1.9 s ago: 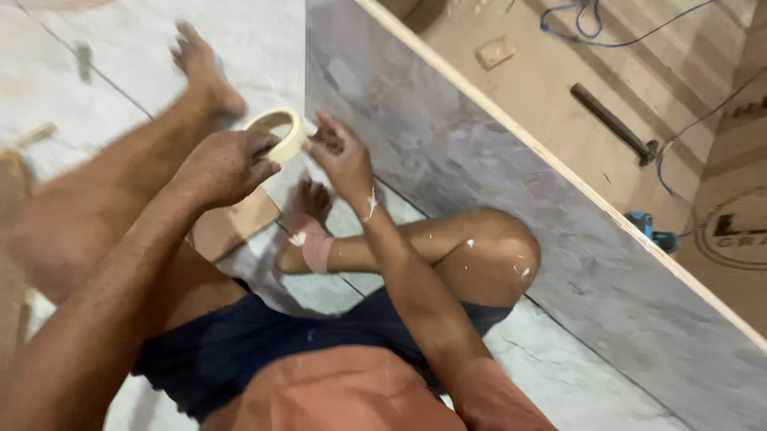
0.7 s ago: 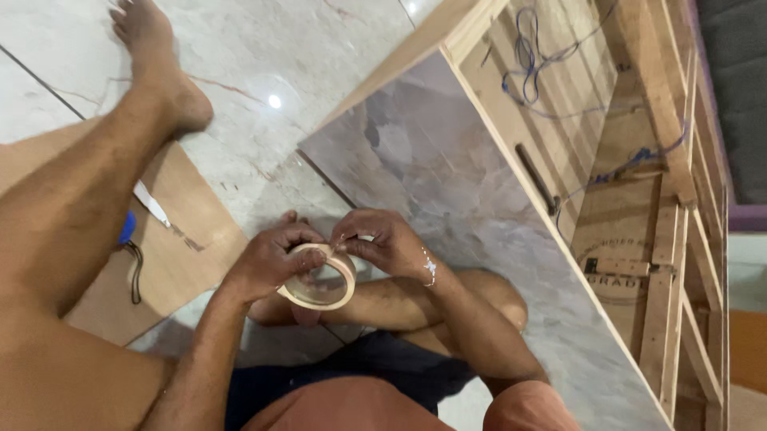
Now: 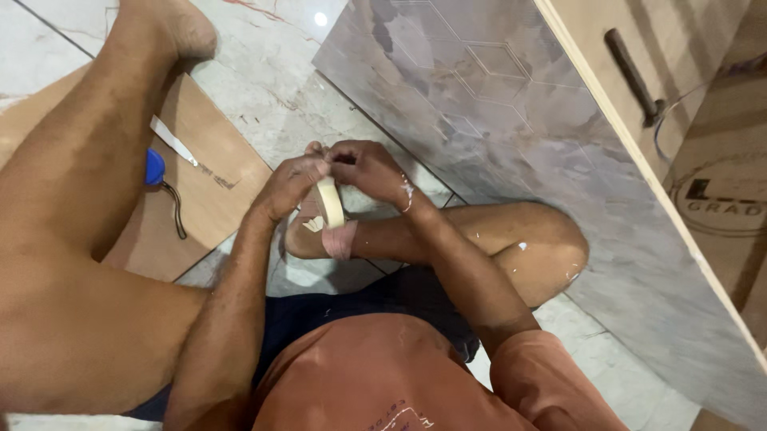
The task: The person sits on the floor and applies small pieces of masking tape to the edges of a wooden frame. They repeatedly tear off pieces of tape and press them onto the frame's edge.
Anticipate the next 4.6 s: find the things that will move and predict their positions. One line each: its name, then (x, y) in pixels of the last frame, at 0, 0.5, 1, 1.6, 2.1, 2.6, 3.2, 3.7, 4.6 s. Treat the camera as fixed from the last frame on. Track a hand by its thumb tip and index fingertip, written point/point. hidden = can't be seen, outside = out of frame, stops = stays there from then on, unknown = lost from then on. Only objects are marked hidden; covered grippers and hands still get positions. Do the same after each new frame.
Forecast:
roll of masking tape: (328, 201) (314, 184) (288, 195) (296, 132) (310, 116) (305, 120) (293, 120) (306, 118) (267, 171)
left hand: (322, 165)/(331, 176) (305, 158)/(313, 150) (298, 164)/(308, 157) (307, 87)/(310, 101) (329, 76)/(333, 80) (326, 74)/(330, 84) (317, 82)/(324, 96) (321, 68)/(321, 82) (264, 120)/(278, 129)
right hand: (329, 169)/(329, 164) (311, 131)/(310, 133) (310, 133)/(309, 135) (357, 80)/(347, 80) (332, 83)/(334, 73) (334, 78)/(332, 67) (342, 71)/(329, 63) (333, 70)/(323, 56) (328, 61)/(327, 59)

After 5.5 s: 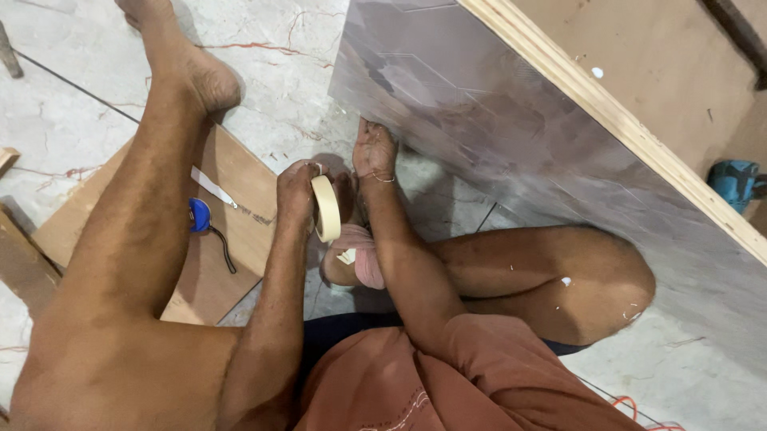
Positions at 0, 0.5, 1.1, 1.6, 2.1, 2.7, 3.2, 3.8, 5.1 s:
roll of masking tape: (325, 208) (332, 186) (330, 188) (335, 186) (325, 136) (343, 121) (335, 118) (324, 126) (331, 135)
left hand: (313, 161)/(328, 165) (320, 144)/(333, 143) (322, 137)/(317, 117) (318, 152)/(316, 126) (351, 139)/(342, 136) (348, 121)/(342, 115) (330, 120)/(336, 121) (322, 131)/(326, 140) (329, 109)/(327, 124)
right hand: (374, 109)/(384, 89) (346, 126)/(335, 123) (319, 152)/(315, 147) (332, 153)/(330, 151) (344, 105)/(334, 109) (358, 89)/(339, 87) (354, 85)/(346, 84) (336, 115)/(326, 102) (363, 105)/(347, 98)

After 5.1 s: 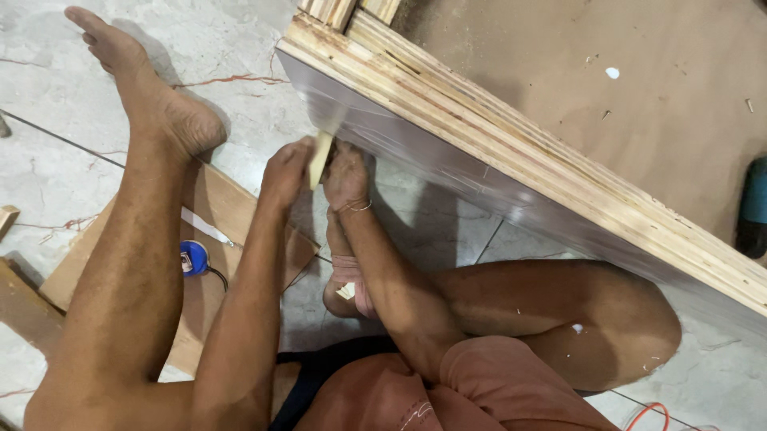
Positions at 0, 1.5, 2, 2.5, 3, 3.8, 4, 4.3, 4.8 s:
roll of masking tape: (319, 160) hidden (314, 187) (299, 211) (314, 197) (361, 209) (366, 203) (356, 207) (365, 191)
left hand: (312, 134)/(314, 146) (312, 117)/(317, 118) (322, 159)/(315, 150) (304, 195)/(302, 190) (307, 178)/(312, 178) (382, 192)/(363, 188) (382, 200)/(366, 175) (387, 181)/(383, 195) (376, 153)/(388, 159)
right hand: (348, 128)/(331, 120) (368, 130)/(353, 114) (345, 124)/(340, 117) (314, 139)/(328, 116) (343, 128)/(343, 121) (369, 180)/(358, 177) (371, 175)/(365, 175) (379, 152)/(377, 145) (388, 134)/(372, 132)

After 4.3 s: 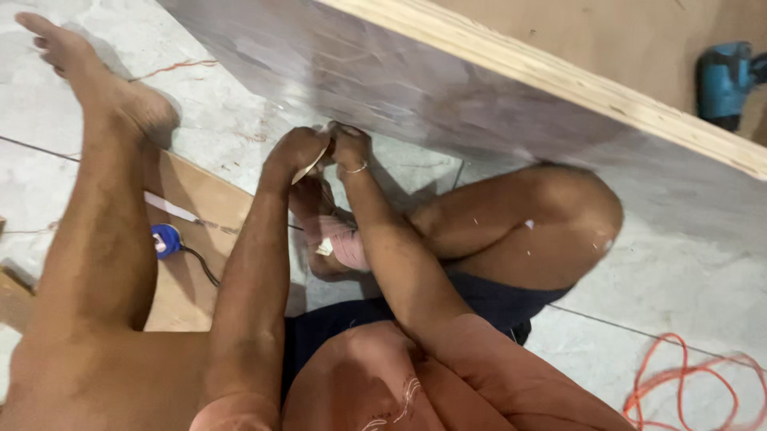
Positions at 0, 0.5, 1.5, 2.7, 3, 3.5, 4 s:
roll of masking tape: (309, 164) (314, 146) (315, 144) (292, 150) (279, 202) (274, 203) (290, 157)
left hand: (333, 133)/(334, 150) (317, 108)/(331, 114) (315, 106)/(331, 105) (305, 108)/(307, 115) (279, 162)/(284, 162) (282, 181)/(286, 181) (296, 149)/(287, 129)
right hand: (327, 114)/(325, 108) (333, 96)/(318, 97) (333, 110)/(315, 105) (324, 108)/(318, 94) (332, 109)/(339, 97) (315, 102)/(316, 105) (304, 129)/(293, 115)

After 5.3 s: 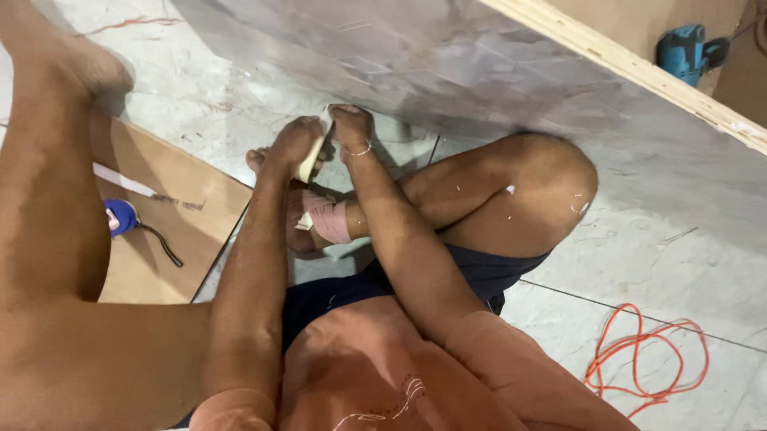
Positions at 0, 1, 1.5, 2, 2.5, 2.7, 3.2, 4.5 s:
roll of masking tape: (310, 156) (322, 132) (317, 129) (312, 135) (316, 135) (317, 125) (314, 120) (310, 118)
left hand: (329, 115)/(333, 124) (335, 87)/(344, 92) (330, 91)/(331, 85) (327, 91)/(335, 98) (336, 100)/(341, 111) (330, 91)/(339, 97) (328, 90)/(338, 85) (329, 84)/(341, 103)
right hand: (324, 94)/(322, 93) (336, 91)/(333, 81) (326, 100)/(324, 91) (317, 92)/(326, 78) (333, 89)/(339, 86) (340, 78)/(338, 71) (340, 72)/(332, 64) (384, 88)/(364, 70)

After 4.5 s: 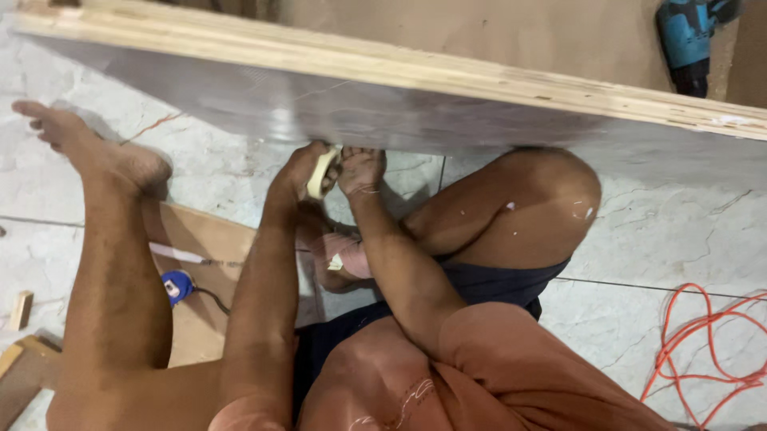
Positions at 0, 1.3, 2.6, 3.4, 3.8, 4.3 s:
roll of masking tape: (324, 171) (323, 188) (295, 223) (303, 216) (298, 211) (286, 212)
left hand: (335, 138)/(349, 152) (328, 150)/(326, 157) (285, 207)/(284, 204) (296, 205)/(296, 199) (281, 200)/(282, 190) (274, 204)/(274, 195)
right hand: (387, 126)/(365, 113) (362, 131)/(346, 133) (394, 134)/(348, 131) (355, 148)/(346, 148) (348, 177)/(341, 121) (282, 45)/outside

